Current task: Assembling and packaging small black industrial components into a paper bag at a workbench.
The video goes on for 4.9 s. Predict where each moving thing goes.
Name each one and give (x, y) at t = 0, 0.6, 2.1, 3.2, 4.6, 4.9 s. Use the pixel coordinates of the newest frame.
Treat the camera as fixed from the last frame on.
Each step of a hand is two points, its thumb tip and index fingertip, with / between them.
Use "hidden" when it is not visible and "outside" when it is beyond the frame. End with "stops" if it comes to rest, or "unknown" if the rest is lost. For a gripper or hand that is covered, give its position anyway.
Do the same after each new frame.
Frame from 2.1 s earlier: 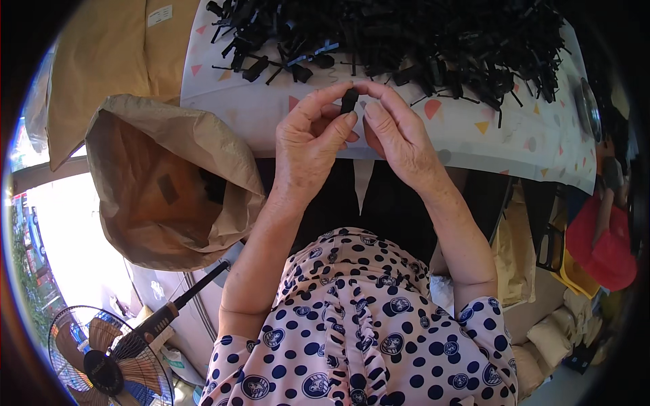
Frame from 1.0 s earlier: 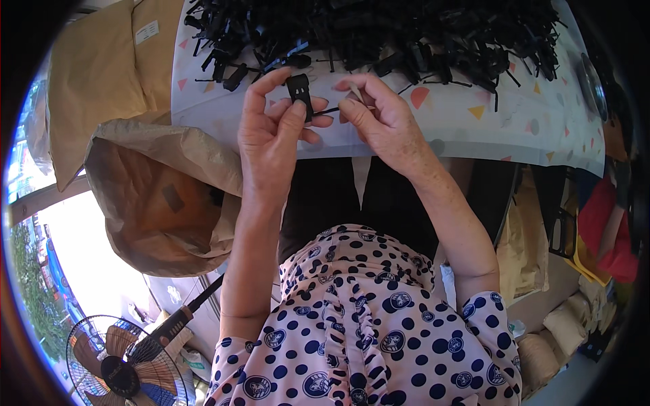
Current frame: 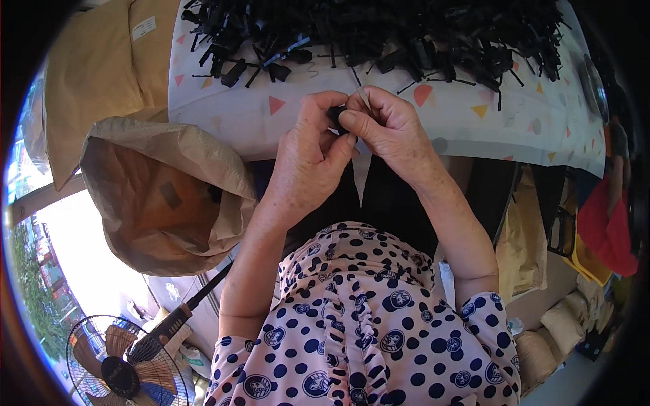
small metal blade tool: (367, 103) (353, 116) (393, 103) hidden (385, 101) (369, 110)
black plastic component with stem: hidden hidden (364, 108) (352, 109) (341, 127) (342, 136)
left hand: (348, 136)/(340, 102) (348, 128)/(341, 103) (362, 128)/(362, 83) (346, 123)/(354, 90) (331, 128)/(335, 93) (344, 151)/(345, 110)
right hand: (341, 114)/(351, 121) (357, 121)/(354, 125) (385, 106)/(382, 127) (355, 109)/(344, 100) (368, 121)/(358, 110) (349, 127)/(348, 133)

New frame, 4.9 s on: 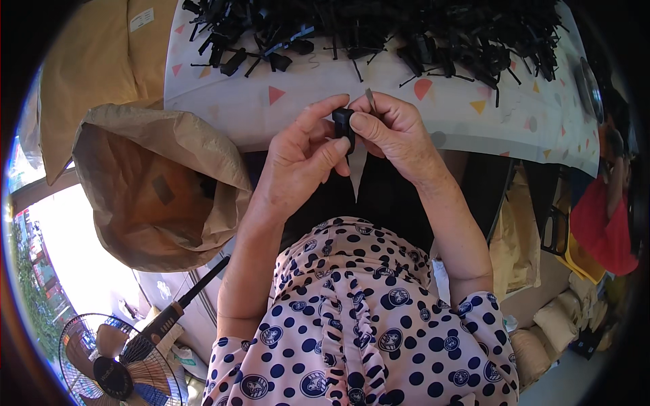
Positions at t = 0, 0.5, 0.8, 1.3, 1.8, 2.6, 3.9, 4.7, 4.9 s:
small metal blade tool: (371, 101) (345, 128) (343, 126) (445, 85) hidden hidden (368, 228) (339, 232) (333, 233)
black plastic component with stem: (343, 127) (331, 126) (330, 125) (155, 179) hidden hidden hidden hidden hidden
black plastic component with stem: hidden hidden hidden hidden (435, 62) (328, 216) (303, 232) (335, 230) (329, 226)
left hand: (345, 141)/(346, 101) (343, 140)/(336, 113) (345, 140)/(337, 118) (168, 177)/(155, 168) (220, 171)/(191, 138) (342, 241)/(330, 204) (298, 234)/(301, 203) (335, 243)/(342, 214) (326, 234)/(327, 210)
right hand: (351, 117)/(349, 124) (352, 130)/(346, 135) (347, 131)/(343, 132) (442, 91)/(447, 77) (450, 86)/(451, 86) (366, 229)/(360, 223) (348, 236)/(342, 229) (347, 236)/(333, 218) (340, 241)/(322, 219)

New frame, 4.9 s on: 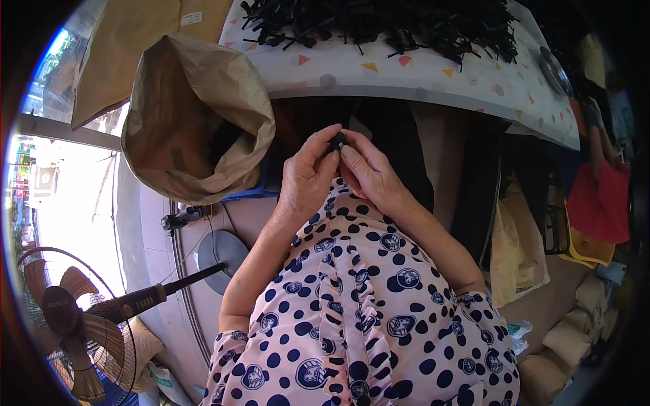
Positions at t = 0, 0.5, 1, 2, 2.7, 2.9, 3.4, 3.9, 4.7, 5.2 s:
small metal blade tool: (340, 146) hidden hidden hidden (346, 142) (347, 137) (369, 130) (368, 130) (348, 136) (385, 68)
black plastic component with stem: hidden hidden hidden (340, 133) (338, 144) (340, 140) (326, 134) (348, 149) (345, 133) (302, 124)
left hand: (334, 155)/(336, 130) (334, 151)/(341, 126) (203, 124)/(193, 103) (351, 145)/(346, 122) (344, 155)/(340, 138) (342, 149)/(340, 131) (320, 134)/(326, 112) (352, 161)/(360, 134) (341, 148)/(343, 122) (296, 131)/(298, 108)
right hand: (347, 146)/(331, 138) (340, 146)/(328, 139) (391, 57)/(392, 47) (350, 130)/(348, 137) (351, 145)/(345, 149) (350, 141)/(345, 145) (354, 139)/(346, 133) (354, 143)/(351, 141) (352, 136)/(338, 133) (338, 125)/(334, 118)

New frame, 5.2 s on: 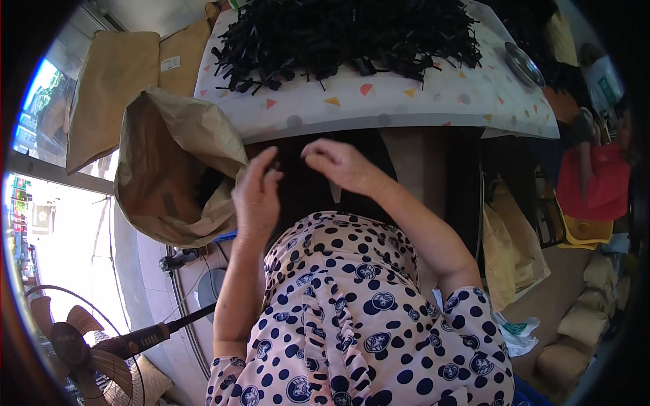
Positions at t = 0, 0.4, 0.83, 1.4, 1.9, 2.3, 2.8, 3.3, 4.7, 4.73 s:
small metal blade tool: (349, 99) (366, 62) (382, 61) (365, 88) (343, 128) (342, 144) (344, 156) hidden hidden hidden
black plastic component with stem: hidden hidden hidden (345, 135) (326, 155) (331, 174) (334, 179) (330, 180) (315, 183) (317, 184)
left hand: (270, 172)/(269, 151) (189, 180)/(183, 165) (217, 171)/(210, 156) (329, 142)/(329, 118) (328, 168)/(327, 159) (322, 182)/(324, 178) (325, 183)/(331, 171) (326, 188)/(327, 168) (308, 185)/(314, 162) (309, 186)/(315, 162)
right hand: (309, 162)/(305, 155) (358, 71)/(369, 63) (372, 68)/(378, 67) (360, 137)/(367, 132) (332, 138)/(328, 138) (334, 156)/(328, 160) (336, 166)/(333, 167) (333, 176)/(329, 175) (328, 176)/(316, 179) (329, 176)/(317, 180)

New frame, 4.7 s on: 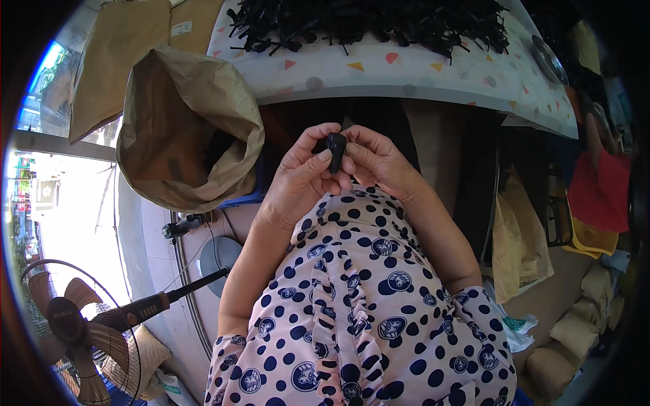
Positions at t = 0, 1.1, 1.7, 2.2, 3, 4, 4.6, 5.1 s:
small metal blade tool: hidden (341, 158) hidden hidden hidden (335, 152) (345, 145) (354, 138)
black plastic component with stem: (335, 150) (330, 158) (307, 138) hidden hidden hidden hidden hidden
black plastic component with stem: hidden hidden hidden hidden (331, 125) (326, 154) (313, 136) (336, 156)
left hand: (327, 150)/(335, 126) (339, 167)/(335, 151) (307, 144)/(300, 127) (204, 133)/(195, 116) (346, 145)/(332, 112) (335, 163)/(329, 148) (327, 143)/(321, 126) (333, 151)/(345, 134)
right hand: (348, 143)/(335, 146) (345, 161)/(340, 166) (349, 129)/(348, 125) (446, 64)/(445, 56) (343, 140)/(338, 134) (339, 156)/(336, 159) (345, 139)/(336, 143) (346, 145)/(339, 144)

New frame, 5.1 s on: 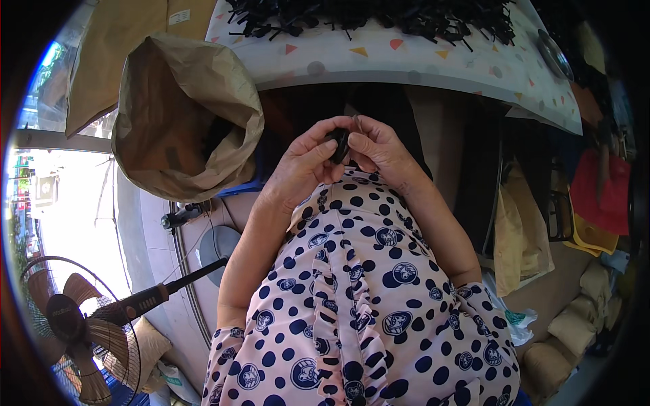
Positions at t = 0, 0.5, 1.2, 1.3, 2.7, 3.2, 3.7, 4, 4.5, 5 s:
small metal blade tool: (357, 124) (357, 126) (339, 129) (338, 129) (360, 64) (346, 105) (340, 122) (337, 131) hidden hidden
black plastic component with stem: (338, 143) (340, 142) (336, 129) (333, 132) hidden hidden hidden hidden hidden hidden
black plastic component with stem: hidden hidden hidden hidden (353, 99) (337, 131) (336, 128) (334, 128) (334, 129) (303, 121)
left hand: (335, 138)/(348, 120) (344, 149)/(351, 124) (333, 140)/(339, 115) (332, 141)/(338, 115) (347, 124)/(337, 70) (352, 144)/(337, 109) (330, 140)/(334, 117) (329, 139)/(334, 118) (327, 137)/(335, 117) (305, 124)/(302, 104)
right hand: (350, 132)/(342, 130) (344, 134)/(339, 130) (343, 129)/(328, 124) (341, 130)/(326, 125) (354, 72)/(354, 79) (345, 107)/(341, 121) (350, 124)/(335, 124) (342, 131)/(332, 123) (335, 132)/(325, 123) (337, 130)/(328, 122)

